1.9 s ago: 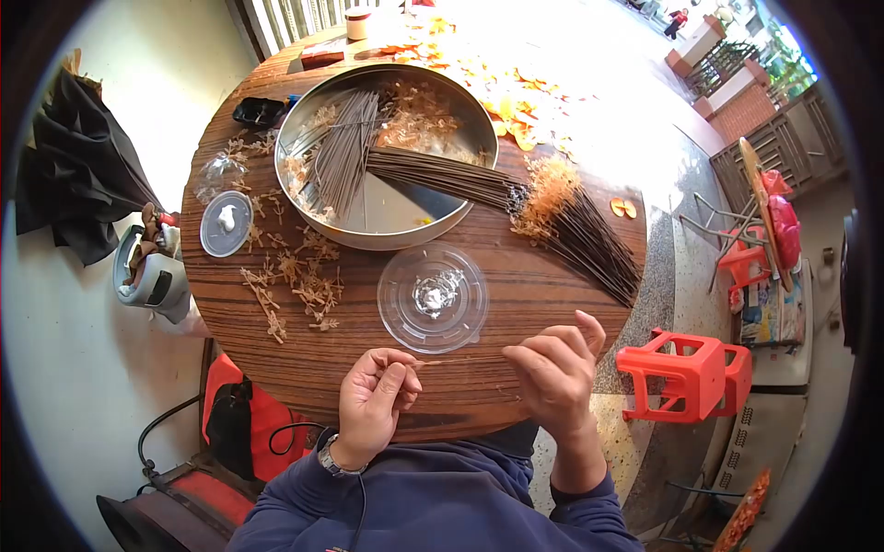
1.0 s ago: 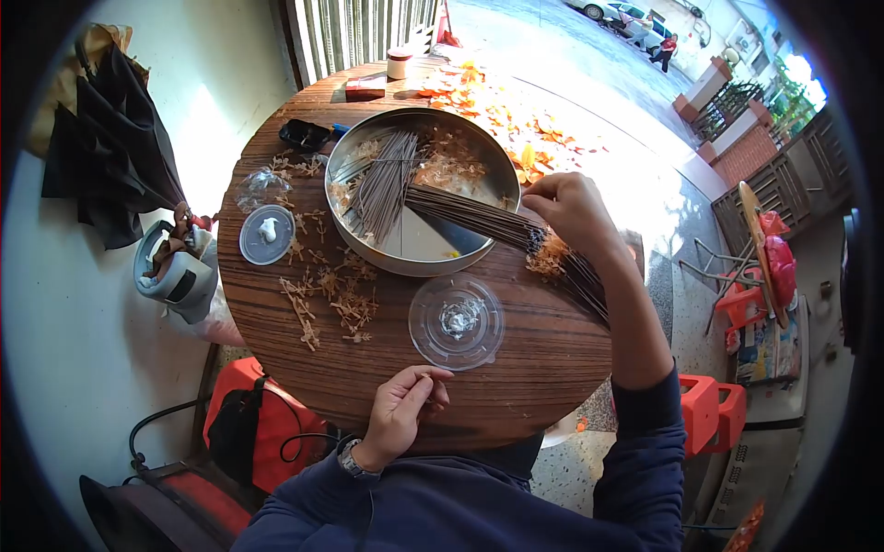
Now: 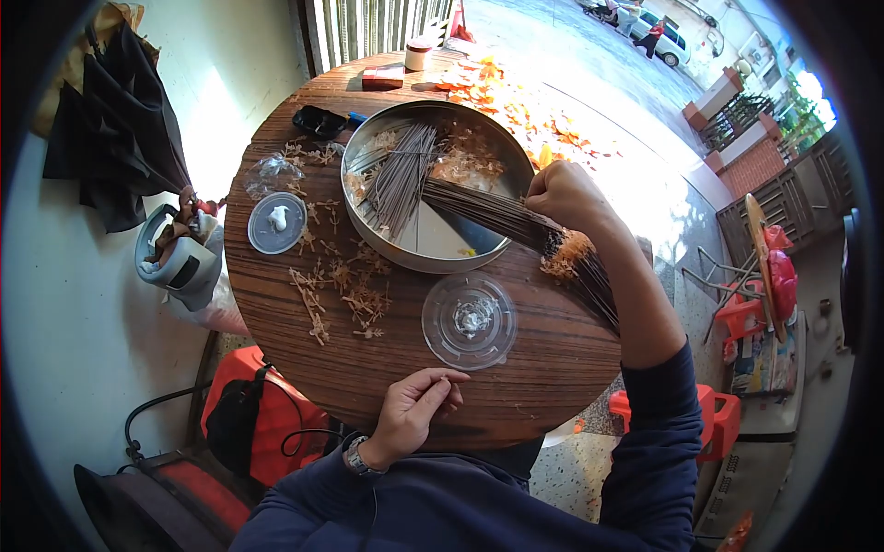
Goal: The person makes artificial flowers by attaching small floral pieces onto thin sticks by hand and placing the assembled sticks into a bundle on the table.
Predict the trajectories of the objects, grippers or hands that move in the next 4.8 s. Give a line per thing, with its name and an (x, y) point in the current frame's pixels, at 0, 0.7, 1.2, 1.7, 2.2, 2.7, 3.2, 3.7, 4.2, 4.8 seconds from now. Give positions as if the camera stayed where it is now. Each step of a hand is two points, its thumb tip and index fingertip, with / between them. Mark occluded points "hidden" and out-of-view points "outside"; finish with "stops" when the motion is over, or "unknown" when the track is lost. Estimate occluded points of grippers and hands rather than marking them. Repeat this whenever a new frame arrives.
thin brown stick: hidden (657, 272) (554, 379) (553, 383) (549, 385) (552, 391) (551, 371) (554, 369) (604, 288) hidden
left hand: (443, 382)/(463, 376) (449, 381)/(447, 376) (450, 385)/(450, 380) (451, 387)/(453, 381) (451, 386)/(452, 382) (456, 391)/(454, 388) (458, 390)/(458, 385) (463, 391)/(467, 378) (454, 395)/(470, 370) (453, 390)/(454, 376)
right hand: (537, 204)/(532, 202) (625, 304)/(616, 304) (511, 377)/(521, 373) (494, 381)/(507, 378) (490, 381)/(502, 379) (487, 383)/(499, 381) (492, 385)/(505, 373) (548, 387)/(539, 374) (611, 293)/(613, 289) (526, 206)/(528, 203)

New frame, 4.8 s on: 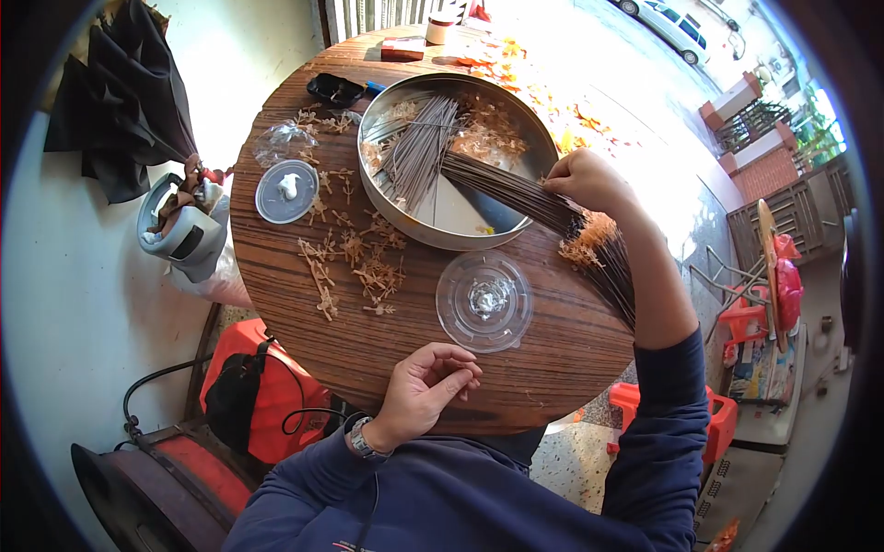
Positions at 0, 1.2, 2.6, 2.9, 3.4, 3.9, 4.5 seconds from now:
thin brown stick: hidden (555, 360) (556, 386) (556, 389) (553, 398) (566, 383) (542, 372)
right hand: (549, 187)/(551, 185) (544, 366)/(551, 359) (499, 374)/(518, 371) (500, 371)/(519, 370) (497, 374)/(513, 373) (555, 401)/(569, 402) (543, 374)/(541, 368)

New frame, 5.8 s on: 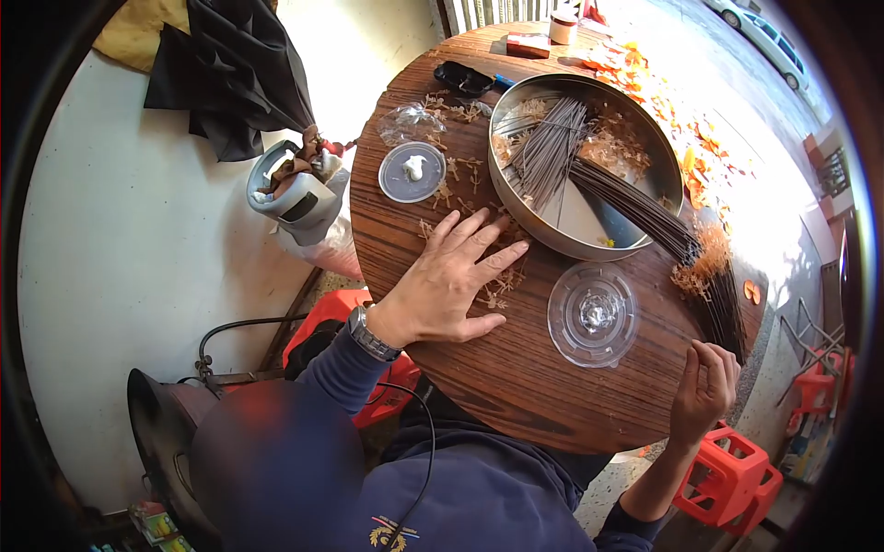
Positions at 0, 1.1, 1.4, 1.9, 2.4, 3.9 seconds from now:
bunch of tan floral sprigs: (497, 269) (511, 303) (533, 347) (514, 355) (516, 348) (507, 326)
left hand: (500, 318)/(527, 246) (520, 319)/(513, 309) (541, 359)/(551, 335) (517, 323)/(533, 319) (507, 338)/(531, 330) (506, 326)/(527, 304)
right hand: (695, 351)/(699, 344) (609, 381)/(641, 339) (541, 357)/(554, 333) (539, 358)/(542, 342) (525, 348)/(538, 343) (676, 325)/(683, 315)

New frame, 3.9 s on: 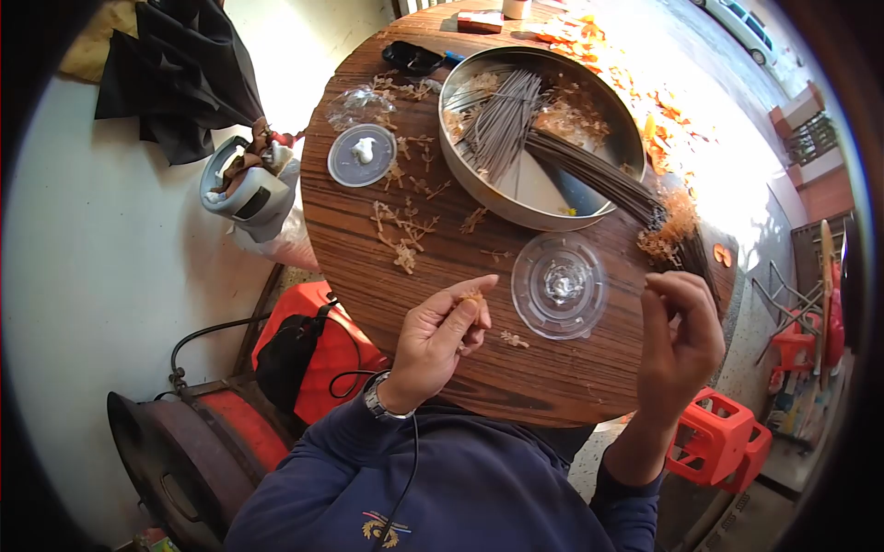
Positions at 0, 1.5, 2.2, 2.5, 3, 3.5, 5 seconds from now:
thin brown stick: hidden hidden (623, 366) (630, 384) (626, 378) (624, 388) (656, 347)
bunch of tan floral sprigs: (471, 304) (471, 309) (522, 352) (523, 349) (518, 349) (508, 352) (518, 370)
small tan floral sprig: hidden hidden (533, 353) (537, 351) (535, 352) (531, 351) (582, 339)
left hand: (469, 303)/(489, 279) (465, 304)/(472, 303) (524, 350)/(530, 347) (524, 350)/(532, 344) (525, 353)/(531, 347) (527, 350)/(527, 345) (544, 373)/(544, 372)
right hand: (649, 290)/(656, 279) (678, 159)/(680, 165) (587, 363)/(605, 357) (566, 365)/(585, 363) (561, 360)/(580, 358) (561, 356)/(575, 357) (654, 358)/(658, 347)

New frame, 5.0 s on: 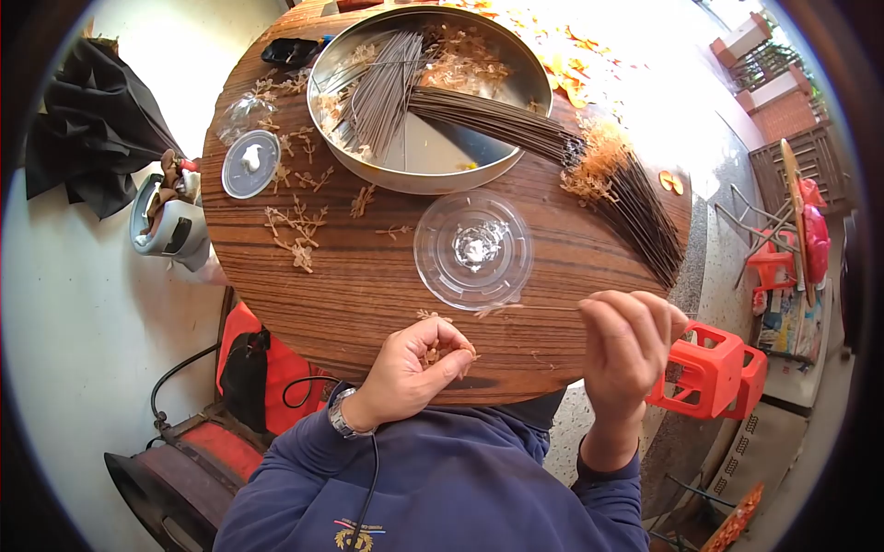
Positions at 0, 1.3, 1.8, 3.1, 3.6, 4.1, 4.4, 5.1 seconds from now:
thin brown stick: hidden hidden hidden (583, 342) (583, 346) (587, 360) (588, 329) (635, 288)
small tan floral sprig: hidden hidden (461, 345) (473, 341) (474, 344) (470, 346) (475, 349) (550, 297)
small tan floral sprig: hidden hidden hidden (482, 360) (484, 361) (490, 380) stops
right hand: (592, 317)/(593, 304) (531, 110)/(533, 108) (575, 100)/(584, 108) (495, 348)/(518, 340) (492, 345)/(511, 340) (481, 340)/(489, 342) (545, 357)/(565, 358) (622, 295)/(624, 292)

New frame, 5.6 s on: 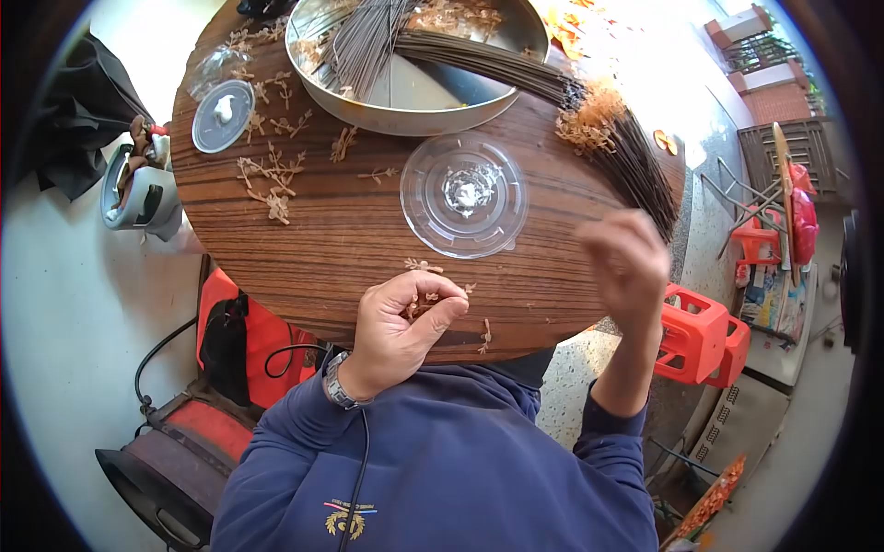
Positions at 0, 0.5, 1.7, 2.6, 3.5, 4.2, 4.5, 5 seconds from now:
thin brown stick: hidden hidden hidden hidden (583, 281) (582, 289) (581, 297) (580, 299)
bunch of tan floral sprigs: (421, 302) (418, 299) (396, 290) (395, 298) (406, 310) stops
small tan floral sprig: (485, 335) (480, 323) (431, 279) (436, 287) (453, 296) stops
left hand: (461, 303)/(456, 294) (449, 296)/(442, 248) (420, 285)/(427, 277) (429, 289)/(431, 277) (451, 300)/(449, 290) stops
right hand: (587, 241)/(589, 234) (493, 327)/(502, 324) (522, 38)/(530, 37) (576, 34)/(576, 40) (507, 290)/(523, 280) (507, 295)/(529, 286) (499, 296)/(522, 287) (492, 294)/(514, 291)

